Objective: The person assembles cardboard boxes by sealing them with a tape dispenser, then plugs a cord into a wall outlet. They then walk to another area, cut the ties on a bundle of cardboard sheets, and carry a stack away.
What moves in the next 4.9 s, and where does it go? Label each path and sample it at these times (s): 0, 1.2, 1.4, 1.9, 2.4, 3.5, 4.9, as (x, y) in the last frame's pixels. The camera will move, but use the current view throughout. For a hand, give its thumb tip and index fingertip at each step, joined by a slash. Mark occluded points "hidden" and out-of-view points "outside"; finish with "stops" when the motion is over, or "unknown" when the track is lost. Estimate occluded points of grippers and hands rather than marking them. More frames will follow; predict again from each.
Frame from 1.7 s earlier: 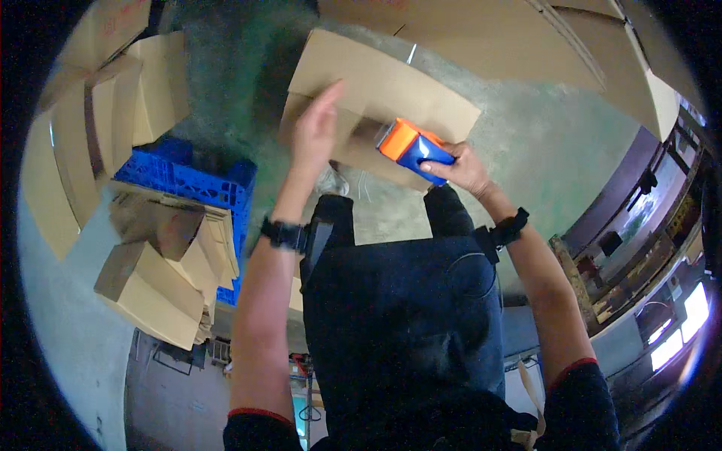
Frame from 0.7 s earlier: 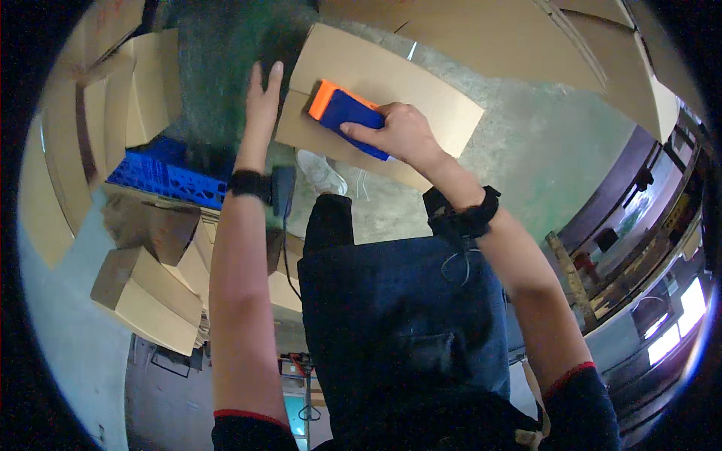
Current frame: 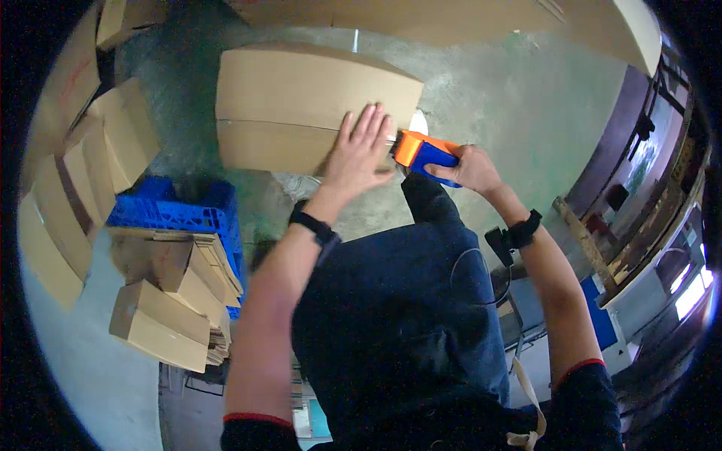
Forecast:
orange and blue tape dispenser: (426, 156) (409, 202) (322, 230) hidden (370, 182) (452, 46) (304, 98)
cardboard box: (314, 110) (199, 170) (67, 300) hidden hidden hidden hidden
cardboard box: (451, 17) (451, 17) (451, 17) (451, 17) (451, 17) (300, 74) (312, 107)
left hand: (382, 164)/(374, 110) (144, 235)/(107, 213) (139, 437)/(93, 413) (79, 362)/(82, 345) (203, 92)/(199, 72) (228, 81)/(183, 90) (281, 169)/(263, 123)
right hand: (427, 170)/(441, 154) (402, 174)/(391, 165) (348, 192)/(325, 181) unknown

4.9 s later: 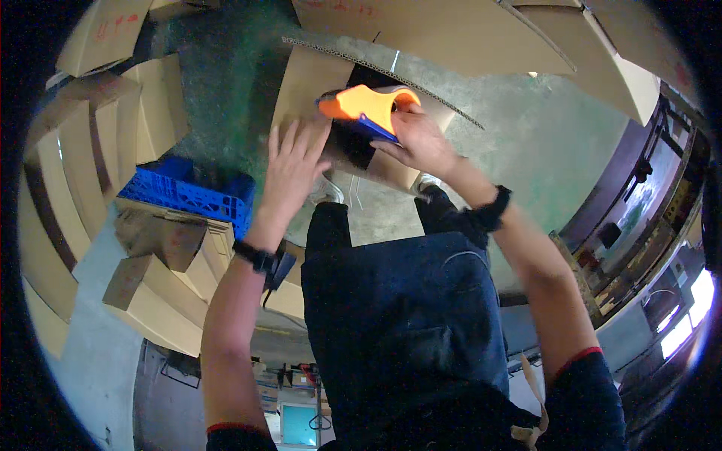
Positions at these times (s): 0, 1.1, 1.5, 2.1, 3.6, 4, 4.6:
orange and blue tape dispenser: (367, 110) (395, 159) (396, 158) (300, 130) (445, 169) (402, 153) (336, 196)
cardboard box: (355, 118) (367, 114) (356, 113) (348, 120) (341, 116) (303, 113) (207, 127)
left hand: (328, 168)/(322, 123) (349, 126)/(336, 89) (366, 136)/(373, 135) (268, 89)/(249, 88) (416, 170)/(424, 154) (184, 145)/(198, 135) (231, 113)/(221, 98)
right hand: (379, 143)/(390, 121) (401, 174)/(413, 173) (400, 178)/(407, 171) (314, 140)/(346, 134) (436, 174)/(442, 179) (385, 161)/(380, 156) (334, 209)/(337, 214)

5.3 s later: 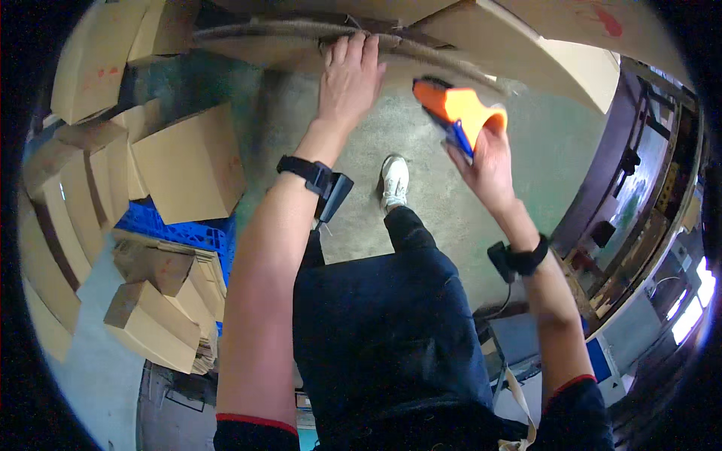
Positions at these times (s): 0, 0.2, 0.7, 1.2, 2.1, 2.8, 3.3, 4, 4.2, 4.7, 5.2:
orange and blue tape dispenser: (457, 112) (437, 53) (451, 160) (408, 194) (324, 124) (362, 113) (369, 175) (288, 144) (283, 152) (421, 199) (439, 203)
cardboard box: (344, 47) (318, 73) (331, 155) (323, 160) (317, 150) (325, 141) stops
left hand: (378, 63)/(374, 31) (345, 83)/(328, 47) (231, 142)/(224, 116) (298, 150)/(280, 114) (291, 200)/(289, 160) (317, 159)/(289, 123) (309, 152)/(296, 122) (234, 113)/(236, 110) (244, 115)/(230, 111) (262, 119)/(249, 104) (385, 190)/(398, 158)
right hand: (446, 149)/(457, 125) (427, 94)/(444, 73) (409, 176)/(424, 186) (412, 216)/(412, 189) (335, 159)/(345, 128) (349, 145)/(355, 129) (372, 190)/(384, 183) (277, 168)/(314, 162) (278, 170)/(314, 164) (409, 212)/(428, 206) (430, 214)/(441, 211)

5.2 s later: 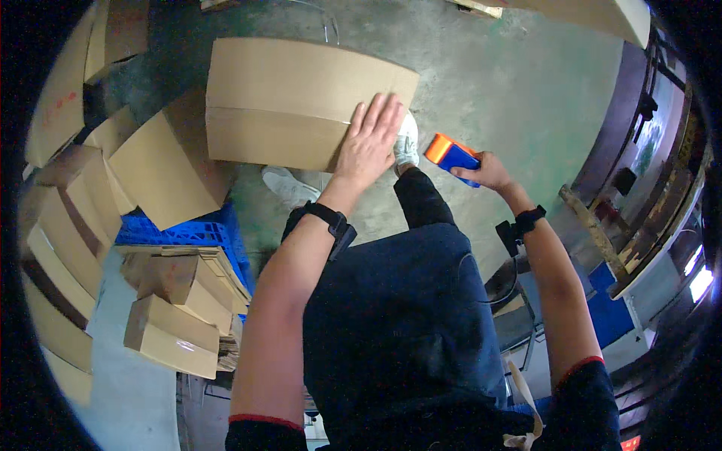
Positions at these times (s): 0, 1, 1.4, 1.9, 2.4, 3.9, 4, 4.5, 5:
orange and blue tape dispenser: (453, 158) (413, 196) (243, 294) (55, 108) hidden hidden hidden hidden hidden
cardboard box: (307, 105) (266, 134) (139, 216) (137, 259) (137, 259) (137, 259) (137, 259) (137, 259) hidden
left hand: (387, 150)/(397, 109) (148, 183)/(145, 164) (141, 289)/(145, 268) (233, 284)/(231, 274) (326, 320)/(323, 305) (401, 329)/(399, 319) (398, 332)/(396, 322) (362, 346)/(362, 338) (375, 339)/(376, 329)
right hand: (445, 172)/(457, 167) (394, 179)/(384, 174) (245, 311)/(256, 303) (155, 292)/(184, 209) unknown

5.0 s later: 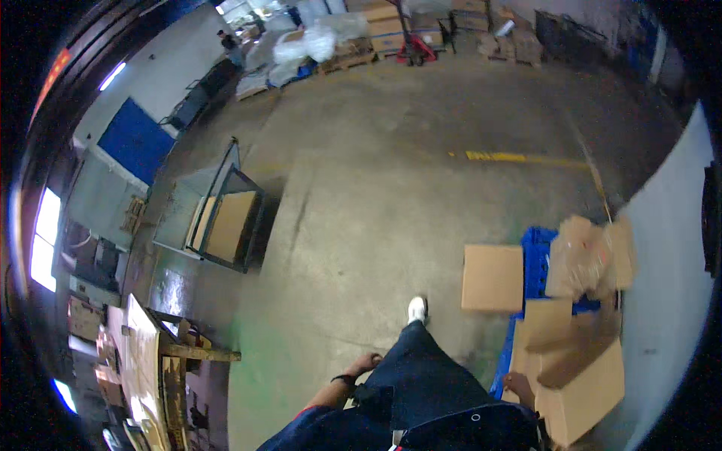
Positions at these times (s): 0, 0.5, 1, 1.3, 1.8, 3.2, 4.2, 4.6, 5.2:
left hand: (387, 360)/(385, 357) (359, 287)/(360, 288) (379, 222)/(378, 225) (396, 193)/(396, 196) (434, 116)/(433, 120) (440, 37)/(439, 39) (448, 17)/(448, 18) (459, 14)/(459, 15) (471, 9)/(472, 11)
right hand: (506, 380)/(506, 381) (498, 276)/(496, 279) (512, 233)/(508, 237) (495, 148)/(493, 152) (535, 154)/(531, 159) (506, 53)/(505, 58) (498, 12)/(498, 15) (500, 7)/(501, 9) (502, 6)/(503, 7)

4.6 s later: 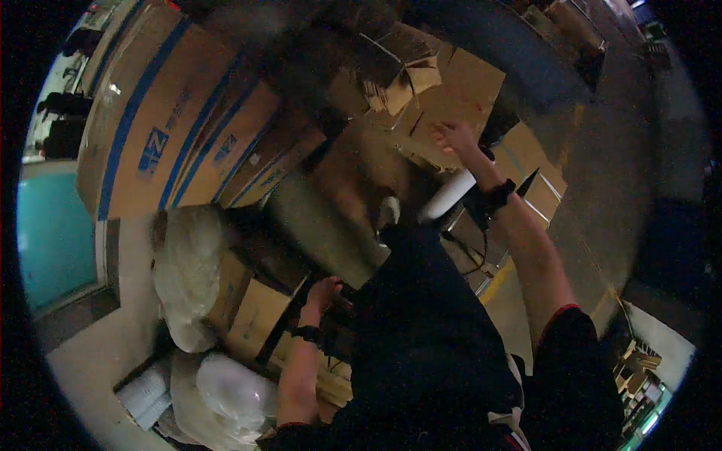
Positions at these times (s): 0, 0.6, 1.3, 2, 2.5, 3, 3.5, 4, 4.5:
tied bundle of small cardboard pieces: (389, 68) (380, 59) (387, 76) (450, 218) (427, 281) (409, 268) (412, 257) (402, 259) (377, 221)
strapped stack of large flat cardboard sheets: (451, 104) (451, 104) (451, 104) (451, 104) (451, 104) (426, 89) (426, 86) (444, 93) (430, 125)
left hand: (335, 279)/(337, 279) (314, 197)/(316, 193) (291, 176)/(299, 170) (329, 155)/(328, 155) (368, 120)/(365, 120) (390, 103)/(379, 101) (387, 95)/(380, 96) (395, 85)/(392, 86) (400, 61)/(397, 70)
right hand: (436, 122)/(434, 124) (377, 58)/(381, 57) (371, 56)/(374, 59) (445, 224)/(444, 239) (429, 297)/(425, 305) (399, 292)/(396, 296) (406, 277)/(402, 288) (395, 264)/(393, 273) (361, 233)/(362, 232)

